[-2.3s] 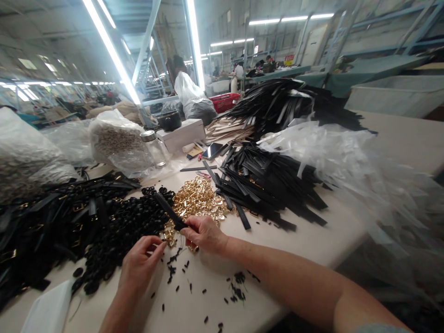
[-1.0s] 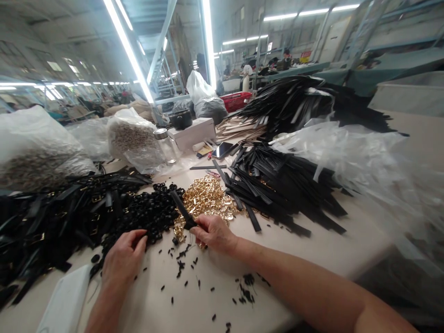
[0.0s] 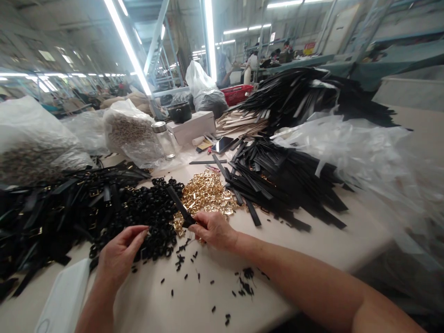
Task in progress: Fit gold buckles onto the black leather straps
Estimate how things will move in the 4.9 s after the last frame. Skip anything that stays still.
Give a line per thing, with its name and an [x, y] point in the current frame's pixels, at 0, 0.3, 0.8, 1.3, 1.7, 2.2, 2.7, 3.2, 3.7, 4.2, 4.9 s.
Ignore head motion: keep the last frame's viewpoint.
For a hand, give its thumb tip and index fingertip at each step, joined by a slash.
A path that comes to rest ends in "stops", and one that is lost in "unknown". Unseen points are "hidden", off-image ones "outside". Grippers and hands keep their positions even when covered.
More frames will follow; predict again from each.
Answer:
black leather strap: [182, 209] [181, 210] [181, 212] [179, 214] [177, 213] [177, 214] [174, 218] [173, 220] [178, 214] [171, 224] [172, 215]
small black keeper loop: hidden hidden hidden hidden [154, 256] [166, 232] [177, 231] [180, 233] [168, 230] [172, 232] [181, 229]
left hand: [146, 234]/[145, 231] [150, 240]/[151, 235] [140, 251]/[147, 245] [156, 258]/[155, 257] [155, 260]/[151, 259] [166, 233]/[160, 227] [175, 236]/[172, 229] [180, 239]/[175, 230] [165, 233]/[161, 228] [173, 230]/[166, 231] [181, 235]/[177, 226]
right hand: [190, 228]/[193, 230] [189, 230]/[193, 232] [188, 231]/[194, 234] [186, 235]/[193, 236] [185, 235]/[190, 236] [183, 237]/[188, 238] [182, 236]/[186, 241] [184, 241]/[188, 242] [185, 233]/[191, 235] [183, 243]/[189, 240] [185, 235]/[191, 237]

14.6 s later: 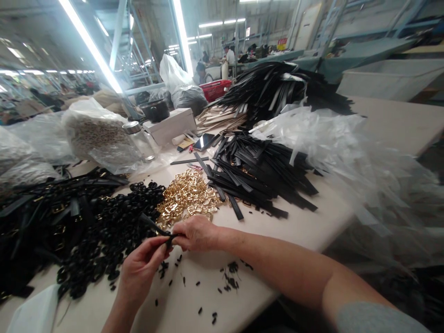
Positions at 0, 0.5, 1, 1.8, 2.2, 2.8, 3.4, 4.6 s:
black leather strap: [157, 229] [144, 230] [158, 228] [165, 220] [165, 219] [165, 220] [164, 224] [163, 219]
small black keeper loop: [169, 241] [162, 241] [160, 243] [163, 240] [166, 238] [162, 244] [162, 249] [167, 237]
gold buckle: hidden [172, 233] [158, 232] hidden hidden hidden hidden [168, 232]
left hand: [168, 246]/[167, 240] [159, 242]/[157, 239] [158, 242]/[155, 238] [160, 240]/[156, 239] [165, 242]/[161, 238] [162, 243]/[160, 241] [160, 246]/[159, 248] [163, 241]/[160, 237]
right hand: [173, 242]/[177, 243] [166, 240]/[164, 227] [163, 246]/[163, 236] [165, 244]/[172, 237] [169, 239]/[177, 236] [169, 241]/[174, 240] [165, 249]/[171, 243] [174, 232]/[167, 229]

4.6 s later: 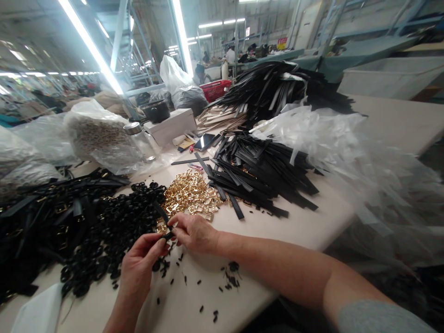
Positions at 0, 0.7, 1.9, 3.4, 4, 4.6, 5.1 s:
black leather strap: [164, 218] [156, 222] [153, 223] [152, 220] [150, 225] stops
gold buckle: [169, 231] [171, 232] [160, 238] hidden hidden hidden [170, 235]
left hand: [164, 240]/[161, 236] [172, 241]/[168, 235] [157, 241]/[160, 240] [168, 240]/[169, 238] stops
right hand: [175, 231]/[168, 229] [173, 229]/[167, 225] [168, 237]/[168, 233] [173, 242]/[174, 238] [171, 243]/[171, 238] [174, 242]/[175, 238] [173, 246]/[175, 238]

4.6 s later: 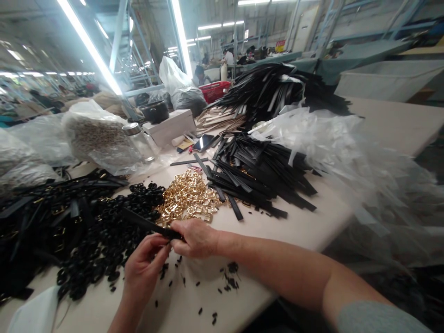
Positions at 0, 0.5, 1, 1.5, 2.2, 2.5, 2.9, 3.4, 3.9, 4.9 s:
black leather strap: [153, 227] [149, 228] [144, 236] [144, 236] [149, 233] [147, 233] [147, 233] [145, 233] [145, 233] [141, 239]
left hand: [170, 246]/[167, 244] [169, 242]/[166, 242] [171, 245]/[169, 251] [171, 244]/[170, 250] [169, 244]/[169, 248] [172, 247]/[170, 248] [172, 248]/[171, 250] [171, 249]/[170, 250] [171, 248]/[170, 250] [173, 257]/[175, 259]

